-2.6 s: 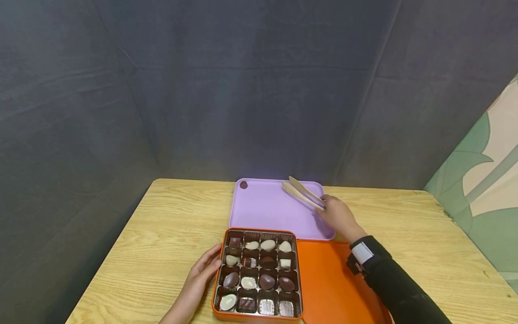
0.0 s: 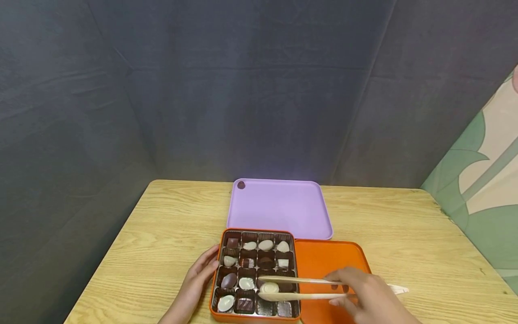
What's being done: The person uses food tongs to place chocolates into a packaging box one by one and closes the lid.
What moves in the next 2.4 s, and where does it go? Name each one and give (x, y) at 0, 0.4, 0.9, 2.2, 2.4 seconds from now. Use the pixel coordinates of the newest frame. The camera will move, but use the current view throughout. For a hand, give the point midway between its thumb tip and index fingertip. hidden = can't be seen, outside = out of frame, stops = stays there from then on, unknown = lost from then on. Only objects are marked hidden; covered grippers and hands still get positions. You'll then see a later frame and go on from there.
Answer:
beige food tongs: (328, 289) (326, 295) (325, 292) (302, 212) (298, 206)
white oval chocolate: (270, 289) (263, 306) stops
right hand: (332, 291) (330, 297) (327, 293) (305, 215) (299, 208)

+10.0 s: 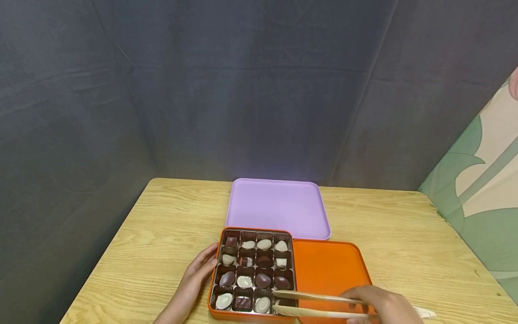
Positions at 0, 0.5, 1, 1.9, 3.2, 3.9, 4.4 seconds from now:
beige food tongs: (350, 308) (347, 305) (342, 269) (331, 214) stops
orange box lid: (333, 282) (333, 282) (333, 282) (333, 282) (334, 282) (338, 280) (350, 240)
right hand: (348, 308) (345, 305) (343, 270) (334, 216) (349, 243) (357, 238) (370, 192)

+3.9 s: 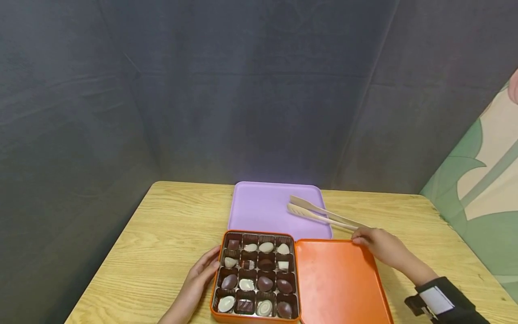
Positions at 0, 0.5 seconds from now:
orange box lid: (340, 283) (352, 241)
right hand: (359, 241) (371, 195)

